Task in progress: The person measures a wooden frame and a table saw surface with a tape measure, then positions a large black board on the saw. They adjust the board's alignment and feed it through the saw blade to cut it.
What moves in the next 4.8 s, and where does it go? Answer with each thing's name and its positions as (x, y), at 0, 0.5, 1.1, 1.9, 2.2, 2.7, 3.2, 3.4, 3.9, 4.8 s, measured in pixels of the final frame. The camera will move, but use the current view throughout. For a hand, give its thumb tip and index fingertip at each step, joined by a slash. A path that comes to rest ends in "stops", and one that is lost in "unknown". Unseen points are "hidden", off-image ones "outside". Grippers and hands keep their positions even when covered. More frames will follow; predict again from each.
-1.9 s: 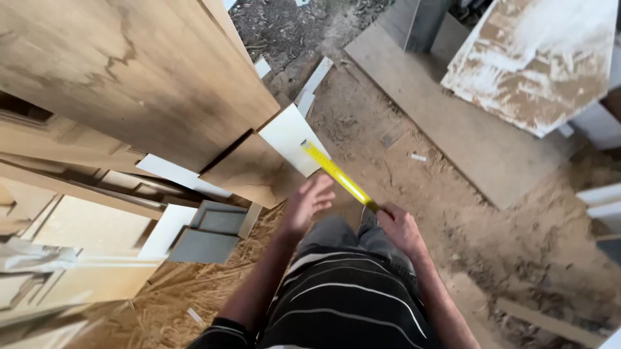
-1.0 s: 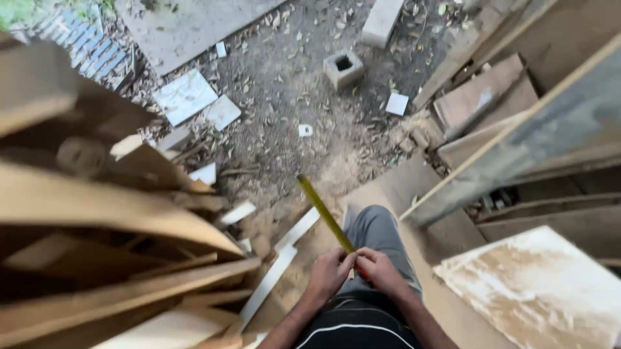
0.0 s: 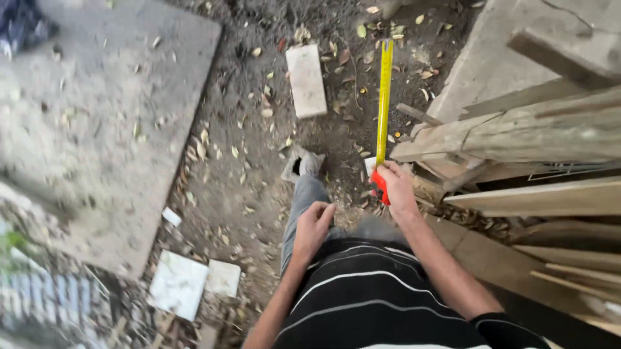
red tape measure with yellow blade: (381, 184) (344, 54) outside outside outside outside outside outside outside outside
left hand: (332, 206)/(331, 211) (349, 17)/(348, 22) outside outside outside outside outside outside outside outside
right hand: (379, 167)/(374, 168) (343, 42)/(334, 49) outside outside outside outside outside outside outside outside

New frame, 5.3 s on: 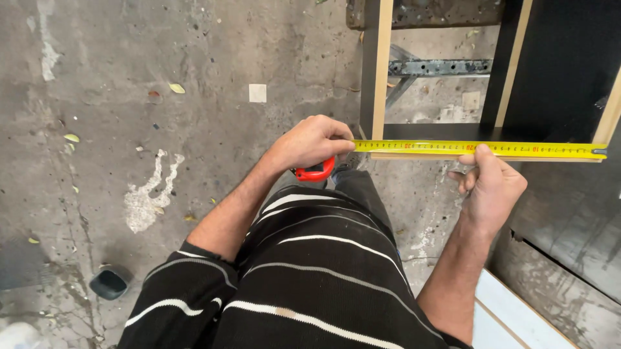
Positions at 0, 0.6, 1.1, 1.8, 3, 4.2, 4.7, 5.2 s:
red tape measure with yellow blade: (314, 169) (335, 171) (336, 172) (368, 314) outside outside outside outside
left hand: (348, 147)/(349, 150) (367, 147)/(364, 151) (365, 149)/(365, 148) (404, 316)/(394, 317) outside outside outside outside
right hand: (486, 147)/(466, 158) (484, 147)/(464, 157) (481, 153)/(461, 161) (419, 321)/(420, 299) outside outside outside outside

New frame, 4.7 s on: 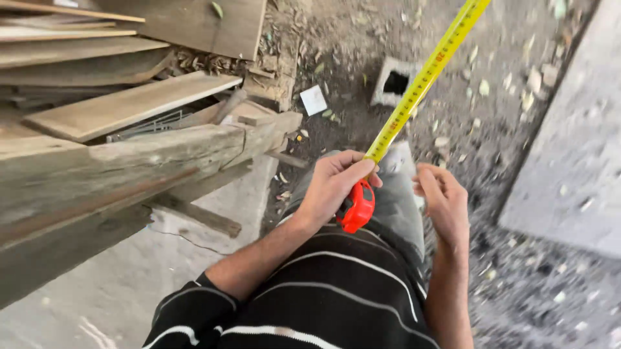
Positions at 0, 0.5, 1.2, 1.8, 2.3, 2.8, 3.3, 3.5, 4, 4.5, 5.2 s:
red tape measure with yellow blade: (357, 206) (316, 5) outside outside outside hidden hidden hidden hidden hidden hidden
left hand: (368, 162)/(376, 171) outside outside outside outside unknown
right hand: (423, 174)/(418, 166) outside outside outside outside unknown

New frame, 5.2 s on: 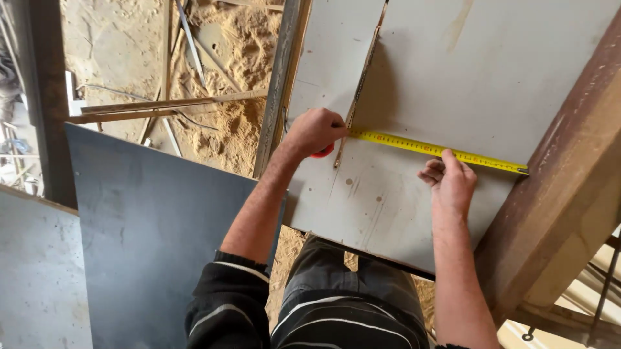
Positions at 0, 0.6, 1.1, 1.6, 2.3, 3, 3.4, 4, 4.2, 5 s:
red tape measure with yellow blade: (323, 148) (295, 142) (295, 142) (294, 140) (288, 141) (294, 140) (297, 139) (286, 139) (286, 136) (293, 137)
wooden table saw fence: (558, 179) (558, 179) (558, 179) (558, 179) (558, 179) (504, 251) (531, 242) (520, 243) stops
left hand: (344, 132)/(340, 130) (319, 124)/(314, 123) (319, 123)/(315, 122) (319, 121)/(316, 119) (314, 127)/(313, 124) (318, 128)/(317, 125) (321, 126)/(317, 120) (313, 126)/(311, 122) (311, 124)/(309, 119) (317, 126)/(314, 120)
right hand: (449, 152)/(440, 159) (459, 197)/(452, 202) unknown

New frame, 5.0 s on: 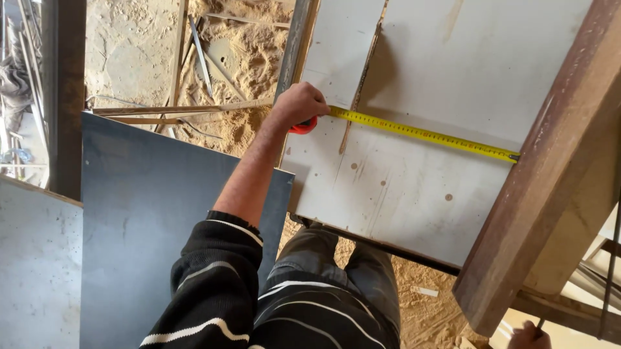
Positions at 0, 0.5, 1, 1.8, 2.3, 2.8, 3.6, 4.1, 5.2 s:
red tape measure with yellow blade: (303, 124) (306, 127) (305, 132) (308, 125) (313, 118) (310, 115) (310, 119) (282, 136) (532, 317)
wooden table saw fence: (548, 165) (551, 168) (541, 169) (544, 162) (526, 189) (510, 213) stops
left hand: (326, 113)/(323, 109) (330, 114)/(327, 112) (327, 115)/(323, 114) (327, 111)/(326, 110) (333, 106)/(331, 103) (332, 103)/(329, 100) (332, 106)/(330, 104) (309, 131)/(311, 131) (574, 305)/(552, 295)
right hand: (527, 317)/(524, 324) (521, 283)/(507, 287) (519, 285)/(506, 288) (517, 285)/(504, 292) unknown

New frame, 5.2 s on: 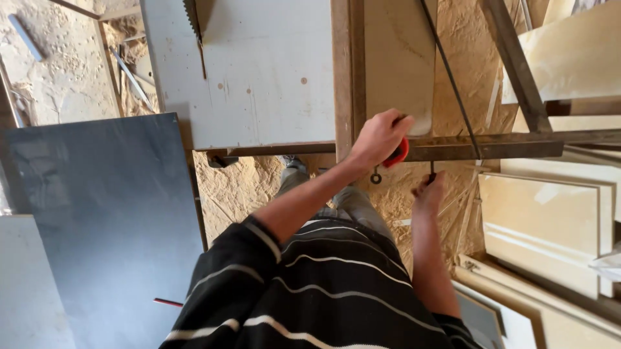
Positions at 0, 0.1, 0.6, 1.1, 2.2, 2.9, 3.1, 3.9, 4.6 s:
red tape measure with yellow blade: (396, 151) (402, 136) (395, 99) (380, 100) (380, 100) (380, 100) (380, 100) (380, 100) hidden
red carpenter's pencil: (169, 302) (169, 302) (169, 302) (169, 302) (160, 296) (195, 200) (239, 171) hidden hidden
metal eye bolt: (432, 175) (432, 173) (426, 174) (418, 176) (418, 176) (418, 176) (418, 176) (418, 176) hidden
metal eye bolt: (376, 177) (376, 177) (376, 177) (376, 177) hidden hidden (360, 174) (360, 174) hidden
left hand: (407, 117)/(400, 122) (409, 102)/(399, 107) (413, 115)/(390, 90) (307, 202)/(306, 197) (167, 294)/(169, 303) (205, 205)/(214, 205) (243, 186)/(243, 180) (305, 241)/(301, 233) outside
right hand: (444, 170)/(427, 178) (445, 169)/(425, 181) (437, 170)/(412, 175) (388, 166)/(375, 182) (224, 152)/(236, 150) (207, 193)/(207, 209) (247, 185)/(248, 185) (396, 15)/(399, 15) (289, 316)/(284, 313)

